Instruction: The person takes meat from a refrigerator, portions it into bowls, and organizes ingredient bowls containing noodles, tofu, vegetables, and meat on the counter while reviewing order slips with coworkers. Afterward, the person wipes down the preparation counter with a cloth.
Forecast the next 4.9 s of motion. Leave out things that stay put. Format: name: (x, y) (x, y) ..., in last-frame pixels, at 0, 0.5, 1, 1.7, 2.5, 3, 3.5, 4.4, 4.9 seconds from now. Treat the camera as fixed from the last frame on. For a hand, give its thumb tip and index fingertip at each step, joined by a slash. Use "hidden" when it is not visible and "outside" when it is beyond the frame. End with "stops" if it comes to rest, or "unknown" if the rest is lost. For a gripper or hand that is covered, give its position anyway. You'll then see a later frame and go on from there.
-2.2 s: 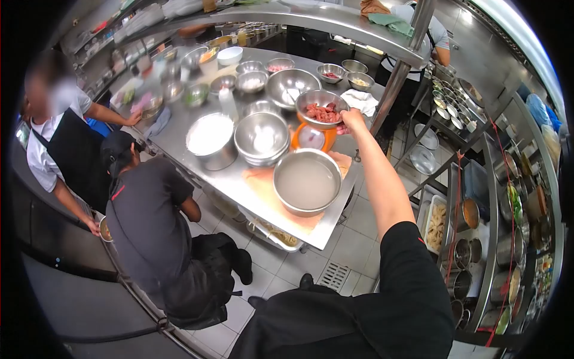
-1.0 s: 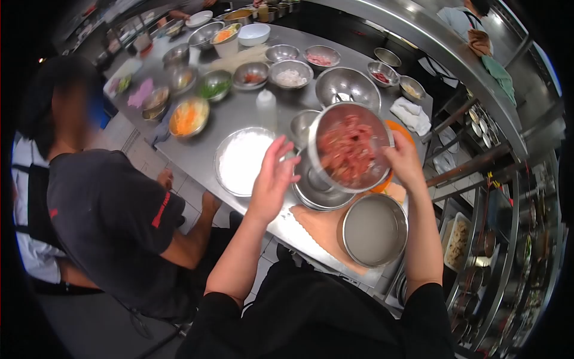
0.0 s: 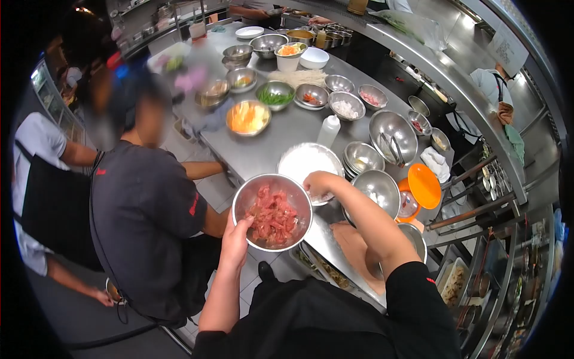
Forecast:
steel bowl of raw red meat: (272, 213) (290, 160) (287, 140) (268, 112) (281, 113) (310, 120) (336, 123) (360, 119) (360, 119)
left hand: (250, 217)/(246, 200) (265, 150)/(267, 144) (266, 128)/(265, 124) (247, 94)/(249, 94) (269, 97)/(275, 105) (297, 103)/(300, 110) (324, 103)/(324, 110) (317, 91)/(324, 100) (329, 129)/(334, 140)
right hand: (314, 193)/(308, 189) (287, 158)/(281, 136) (282, 143)/(279, 124) (256, 112)/(266, 97) (283, 93)/(286, 86) (330, 84)/(331, 82) (345, 124)/(348, 122) (395, 243)/(395, 244) (392, 234)/(393, 238)

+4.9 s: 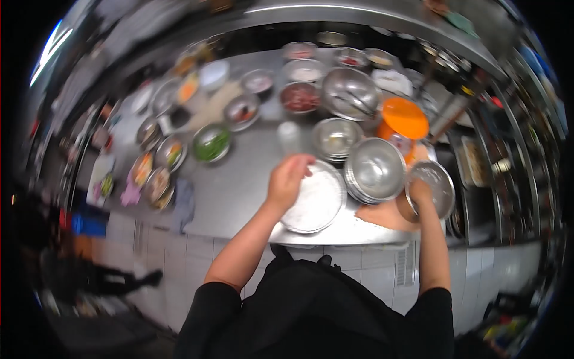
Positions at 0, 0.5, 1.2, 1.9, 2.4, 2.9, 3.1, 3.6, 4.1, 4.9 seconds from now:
blue-gray cloth: (183, 204) (183, 204) (185, 207) (201, 211) (216, 202) stops
metal tongs: (358, 105) (358, 105) (358, 105) (358, 105) (358, 105) (363, 107) (367, 111) (366, 115) (432, 160) (424, 188)
large steel mixing bowl: (350, 93) (350, 93) (350, 93) (350, 93) (350, 93) (350, 93) (350, 93) (350, 94) (350, 79) (345, 105)
fried tofu cubes: hidden hidden hidden hidden (335, 95) (335, 95) (335, 95) (335, 95) (350, 87) (335, 130)
left hand: (299, 157)/(309, 159) (173, 214)/(169, 212) (177, 263)/(177, 258) (179, 268)/(180, 268) (193, 276)/(192, 275) (181, 246)/(187, 249) (197, 186)/(204, 188) (324, 88)/(320, 93) (315, 66)/(318, 69) (311, 96)/(317, 82)
right hand: (409, 180)/(411, 182) (421, 174)/(424, 173) (176, 210)/(174, 202) (192, 212)/(191, 204) (217, 221)/(223, 209) (347, 116)/(353, 108) (366, 107)/(368, 103) (379, 109)/(383, 109) (421, 176)/(423, 175) (425, 219)/(427, 220)

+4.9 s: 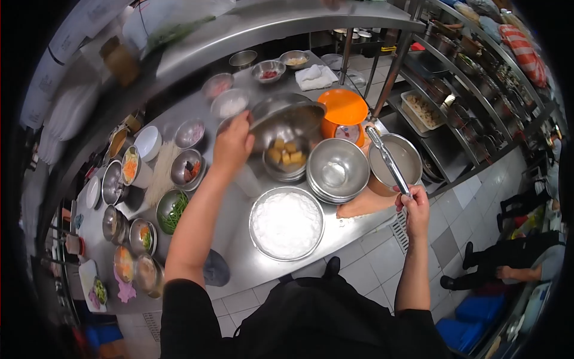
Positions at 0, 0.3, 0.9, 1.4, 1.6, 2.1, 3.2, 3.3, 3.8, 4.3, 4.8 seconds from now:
metal tongs: (388, 162) (342, 109) (295, 113) hidden hidden hidden hidden hidden hidden hidden hidden
large steel mixing bowl: (283, 124) (270, 91) (284, 105) stops
small steel bowl: (286, 157) (286, 157) (289, 153) (282, 152) (283, 149) (272, 143) (509, 133) (512, 138) (518, 164) (524, 173) (519, 170)
fried tofu cubes: (285, 153) (294, 155) (289, 154) (290, 156) (293, 153) (295, 142) (515, 132) (518, 137) (519, 164) (522, 174) (519, 170)
handful of sliced mushrooms: hidden hidden hidden hidden hidden hidden hidden (527, 109) (537, 103) (527, 173) (521, 172)
left hand: (249, 131)/(248, 115) (247, 101)/(248, 101) (273, 142)/(266, 145) (264, 156)/(259, 156) (265, 151)/(262, 155) (248, 137)/(250, 148) (509, 129)/(508, 129) (512, 133)/(512, 132) (518, 155)/(518, 156) (524, 164)/(522, 166) (519, 163)/(517, 166)
right hand: (404, 193)/(407, 193) (358, 124)/(363, 122) (317, 113)/(319, 103) (445, 194)/(444, 188) (470, 214)/(468, 211) (503, 167)/(501, 166) (528, 108)/(526, 110) (528, 108)/(527, 109) (538, 102)/(535, 104) (536, 158)/(534, 157) (534, 106)/(533, 102)

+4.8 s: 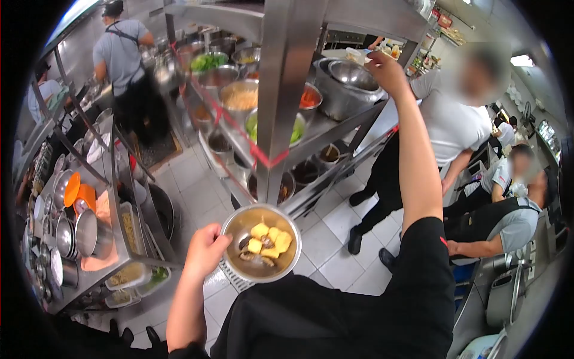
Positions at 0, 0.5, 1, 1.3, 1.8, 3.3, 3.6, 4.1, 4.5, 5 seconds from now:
small steel bowl: (261, 243) (225, 245) (191, 248) (144, 286) hidden (135, 326) (108, 337) (82, 320) (56, 304) hidden
fried tofu cubes: (269, 241) (235, 240) (196, 242) (144, 281) hidden hidden hidden hidden (55, 301) hidden
handful of sliced mushrooms: (252, 252) (226, 259) (177, 281) (150, 292) hidden hidden hidden hidden (61, 308) (56, 305)
steel bowl with brown residue: (352, 75) (358, 70) (377, 103) (278, 233) (143, 289) (124, 306) (97, 319) (71, 315) (55, 282) (51, 277)
left hand: (228, 235)/(220, 241) (199, 249)/(197, 255) (172, 262)/(175, 264) (139, 296)/(142, 305) (145, 297)/(146, 294) (120, 325)/(125, 327) (100, 337)/(103, 339) (81, 325)/(80, 323) unknown
right hand: (368, 63)/(367, 55) (355, 56)/(355, 48) (381, 82)/(377, 72) (275, 203)/(271, 191) (149, 274)/(150, 255) (118, 234)/(122, 230) (92, 308)/(96, 306) (66, 302)/(69, 301) (51, 270)/(54, 270) (49, 274)/(50, 272)

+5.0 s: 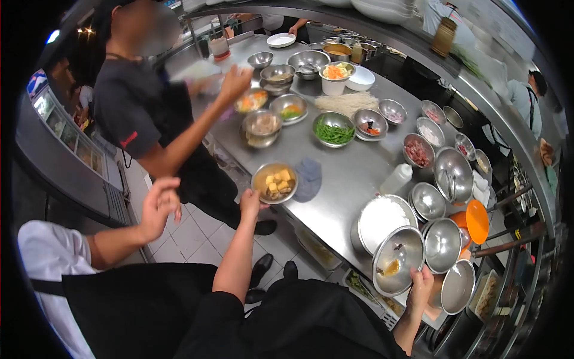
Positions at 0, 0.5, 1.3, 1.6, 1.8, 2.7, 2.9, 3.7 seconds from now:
small steel bowl: (274, 183) (257, 166) (216, 125) (205, 103) (211, 95) stops
fried tofu cubes: (278, 180) (261, 164) (217, 126) (206, 104) (212, 97) (213, 92) stops
handful of sliced mushrooms: (275, 193) (261, 176) (221, 131) hidden hidden hidden hidden hidden
steel bowl with brown residue: (398, 260) (340, 224) (285, 169) (287, 168) (290, 174) (302, 162) (296, 170) (255, 199)
left hand: (258, 187)/(259, 192) (239, 170)/(240, 175) (207, 131)/(209, 133) (199, 107)/(200, 109) (203, 99)/(205, 102) (284, 150)/(278, 153) (277, 159)/(271, 162) (235, 199)/(235, 202)
right hand: (413, 268)/(410, 262) (363, 222)/(366, 229) (301, 168)/(302, 178) (299, 168)/(299, 177) (303, 176)/(302, 185) (366, 209)/(370, 206) (453, 267)/(460, 265) (459, 281)/(458, 283)

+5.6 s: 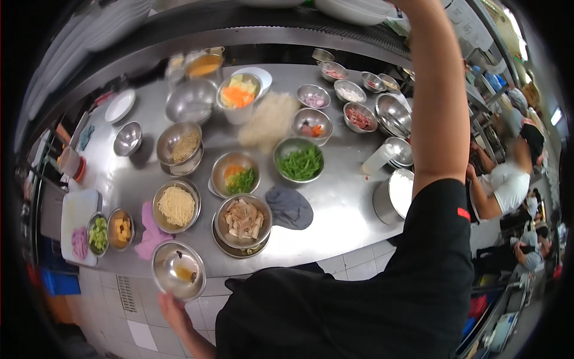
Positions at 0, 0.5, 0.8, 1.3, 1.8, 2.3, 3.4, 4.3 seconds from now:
steel bowl with brown residue: (178, 270) (160, 258) (168, 265) (123, 286) (91, 290) (66, 247) (50, 207) (69, 211)
empty steel bowl: (127, 139) (127, 139) (127, 139) (127, 139) (127, 139) (129, 139) (187, 259) (371, 221)
left hand: (164, 285)/(165, 283) (149, 276)/(149, 273) (160, 287)/(161, 285) (129, 304)/(133, 306) (100, 301)/(104, 304) (70, 262)/(72, 263) (67, 195)/(71, 194) (130, 212)/(134, 214)
right hand: outside (341, 159)/(344, 157) (347, 156)/(345, 148) (264, 147)/(256, 141) (111, 190)/(106, 175) (127, 156)/(130, 144) (186, 289)/(189, 280) (357, 247)/(363, 246)

